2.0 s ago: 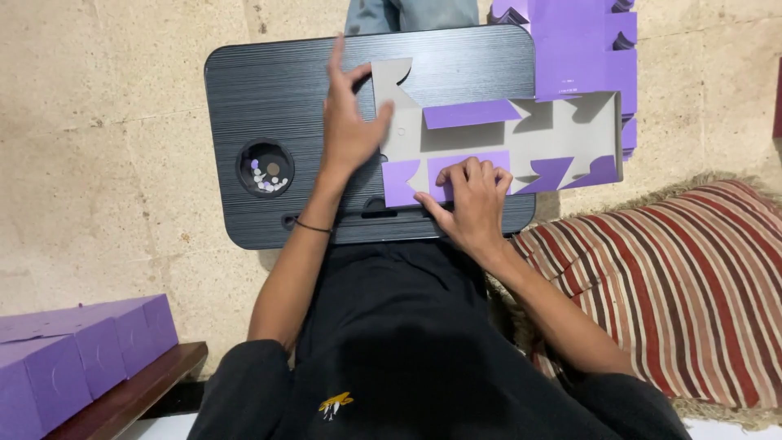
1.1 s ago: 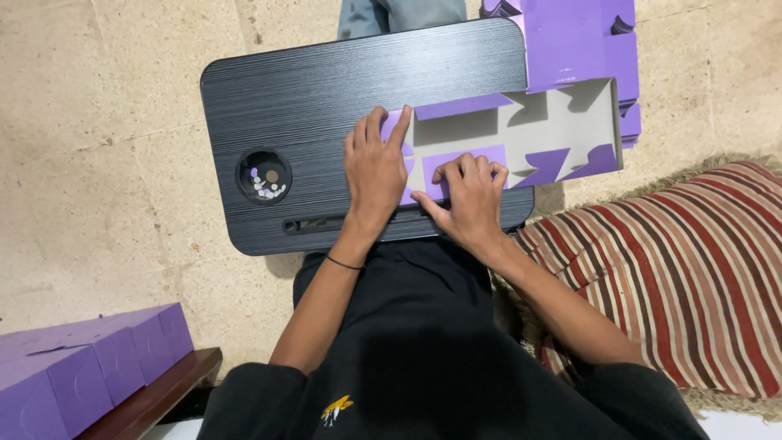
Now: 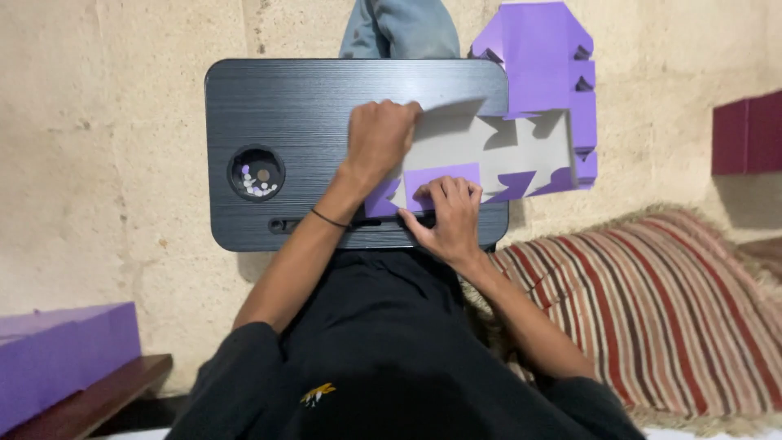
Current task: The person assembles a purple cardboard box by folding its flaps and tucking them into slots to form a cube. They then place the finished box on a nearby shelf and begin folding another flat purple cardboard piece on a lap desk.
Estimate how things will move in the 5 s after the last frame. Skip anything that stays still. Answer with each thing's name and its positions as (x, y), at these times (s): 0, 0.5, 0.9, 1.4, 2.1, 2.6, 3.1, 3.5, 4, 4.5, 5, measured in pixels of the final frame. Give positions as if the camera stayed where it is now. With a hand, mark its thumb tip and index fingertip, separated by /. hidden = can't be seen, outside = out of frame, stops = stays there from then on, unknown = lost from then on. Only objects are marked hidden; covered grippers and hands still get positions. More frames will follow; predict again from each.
purple cardboard box: (474, 156) (335, 106) (376, 115) (328, 137) (329, 163) (337, 163) (333, 155) (341, 188) (351, 203) (369, 195) (388, 200)
left hand: (407, 127)/(414, 117) (303, 151)/(290, 129) (372, 199)/(346, 180) (342, 172)/(319, 146) (360, 189)/(346, 189) (379, 194)/(379, 194) (389, 203)/(392, 199) (377, 217)/(373, 174) (341, 204)/(319, 170) (387, 219)/(368, 181) (399, 229)/(391, 198)
right hand: (402, 210)/(418, 198) (406, 226)/(419, 218) (413, 215)/(405, 200) (425, 206)/(421, 204) (437, 202)/(457, 195) (432, 200)/(439, 203) (426, 205)/(432, 204) (447, 212)/(446, 210) (461, 204)/(462, 202) (456, 217)/(460, 215) (452, 223)/(452, 221)

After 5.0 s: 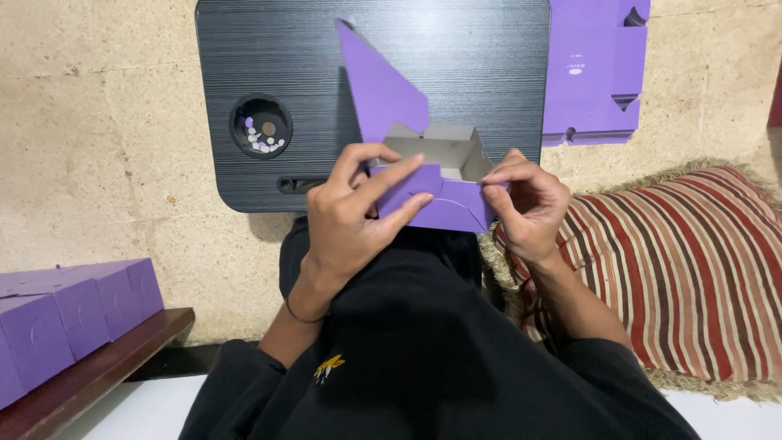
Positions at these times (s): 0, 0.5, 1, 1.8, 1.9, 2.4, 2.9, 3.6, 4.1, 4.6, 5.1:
purple cardboard box: (413, 159) (429, 151) (422, 135) (448, 173) (455, 179) (451, 179) (443, 161) (466, 149) (477, 148) (461, 146) (465, 147)
left hand: (426, 194)/(419, 159) (431, 246)/(455, 172) (373, 203)/(373, 145) (357, 207)/(388, 170) (360, 210)/(395, 172) (357, 213)/(389, 170) (366, 206)/(375, 141) (321, 156)/(320, 87) (439, 229)/(439, 204) (426, 209)/(429, 199) (418, 204)/(428, 184)
right hand: (483, 185)/(484, 182) (474, 189)/(481, 186) (566, 144)/(565, 140) (499, 234)/(440, 204) (499, 244)/(432, 206) (491, 247)/(446, 231) (485, 230)/(467, 215) (478, 215)/(458, 207) (453, 226)/(462, 208) (471, 196)/(488, 167) (468, 193)/(493, 171)

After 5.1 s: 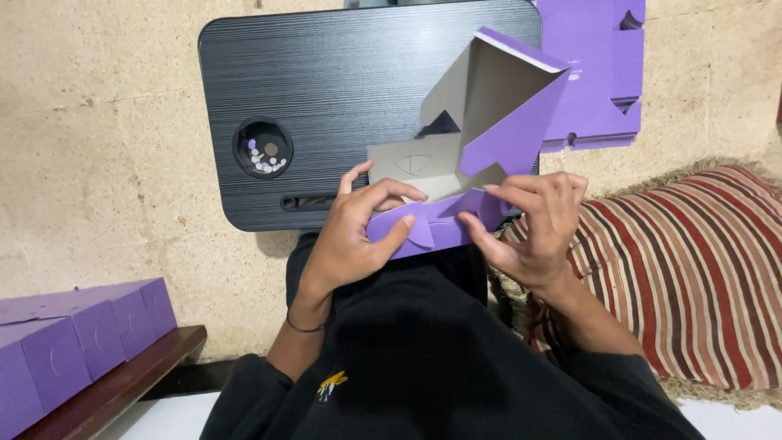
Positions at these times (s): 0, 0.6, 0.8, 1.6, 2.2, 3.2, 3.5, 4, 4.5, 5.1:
purple cardboard box: (458, 165) (447, 173) (431, 177) (423, 186) (422, 188) (420, 229) (414, 199) (442, 171) (437, 170) (433, 174)
left hand: (414, 222)/(423, 202) (415, 219)/(416, 196) (411, 218)/(412, 193) (423, 234)/(416, 206) (414, 214)/(390, 182) (330, 220)/(351, 130) (367, 259)/(351, 138) (413, 238)/(360, 118) (377, 183)/(361, 131) (370, 185)/(366, 135)
right hand: (464, 209)/(487, 187) (452, 225)/(456, 192) (428, 252)/(447, 183) (432, 249)/(439, 200) (431, 246)/(442, 199) (468, 292)/(502, 256) (481, 293)/(494, 216) (485, 184)/(519, 139) (491, 167)/(506, 125) (500, 165)/(497, 127)

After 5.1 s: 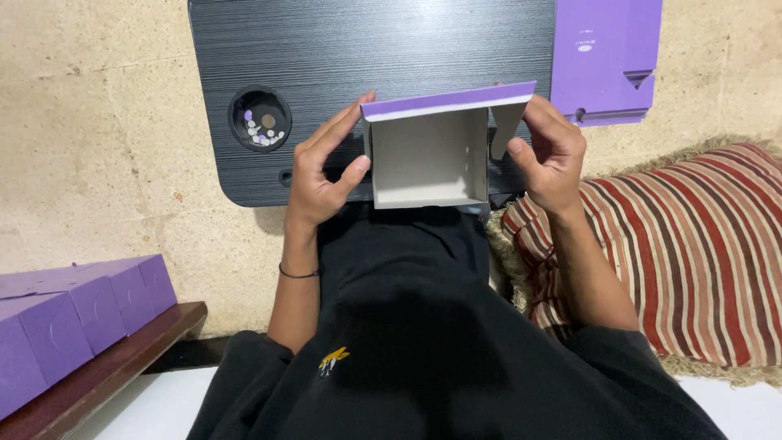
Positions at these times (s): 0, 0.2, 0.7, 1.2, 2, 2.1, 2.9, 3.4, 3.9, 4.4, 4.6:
left hand: (370, 158)/(367, 104) (374, 161)/(368, 104) (378, 163)/(370, 105) (377, 163)/(371, 112) (379, 163)/(371, 114) (380, 165)/(370, 114) (380, 169)/(378, 136) (384, 169)/(378, 136) (387, 172)/(379, 127) (386, 135)/(377, 93) (379, 103)/(377, 101)
right hand: (508, 138)/(506, 97) (508, 138)/(506, 96) (505, 140)/(506, 99) (505, 143)/(505, 102) (503, 149)/(505, 107) (502, 151)/(508, 106) (501, 154)/(493, 129) (493, 159)/(490, 130) (484, 160)/(497, 95) (480, 162)/(496, 72) (478, 161)/(494, 73)

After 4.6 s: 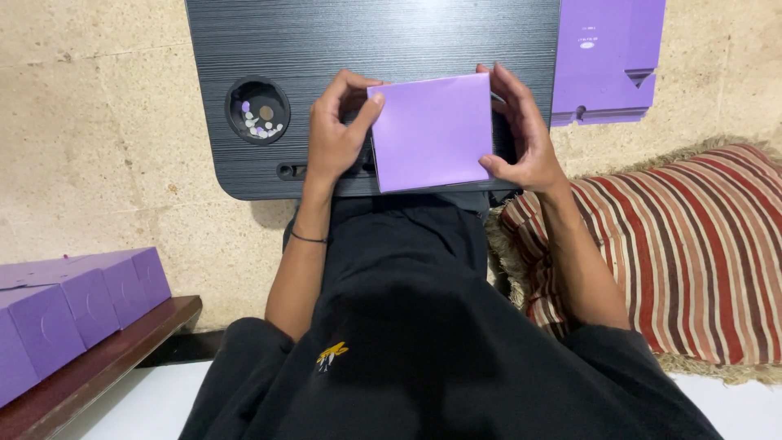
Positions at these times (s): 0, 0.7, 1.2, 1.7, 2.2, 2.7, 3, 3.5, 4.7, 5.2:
purple cardboard box: (431, 132) (434, 133) (441, 134) (439, 128) (440, 129) (439, 132) (433, 132) (432, 131) (447, 114) (447, 128)
left hand: (380, 96)/(378, 94) (492, 75)/(481, 76) (478, 117)/(472, 69) (446, 83)/(437, 74) (453, 71)/(444, 73) (445, 74)/(437, 72) (408, 80)/(399, 66) (309, 98)/(314, 86) (435, 204)/(427, 93) (435, 207)/(410, 89)
right hand: (480, 157)/(498, 67) (478, 154)/(490, 72) (475, 148)/(495, 70) (476, 148)/(495, 71) (475, 149)/(494, 72) (474, 151)/(495, 74) (474, 151)/(496, 75) (475, 150)/(499, 75) (507, 124)/(512, 143) (497, 141)/(513, 153)

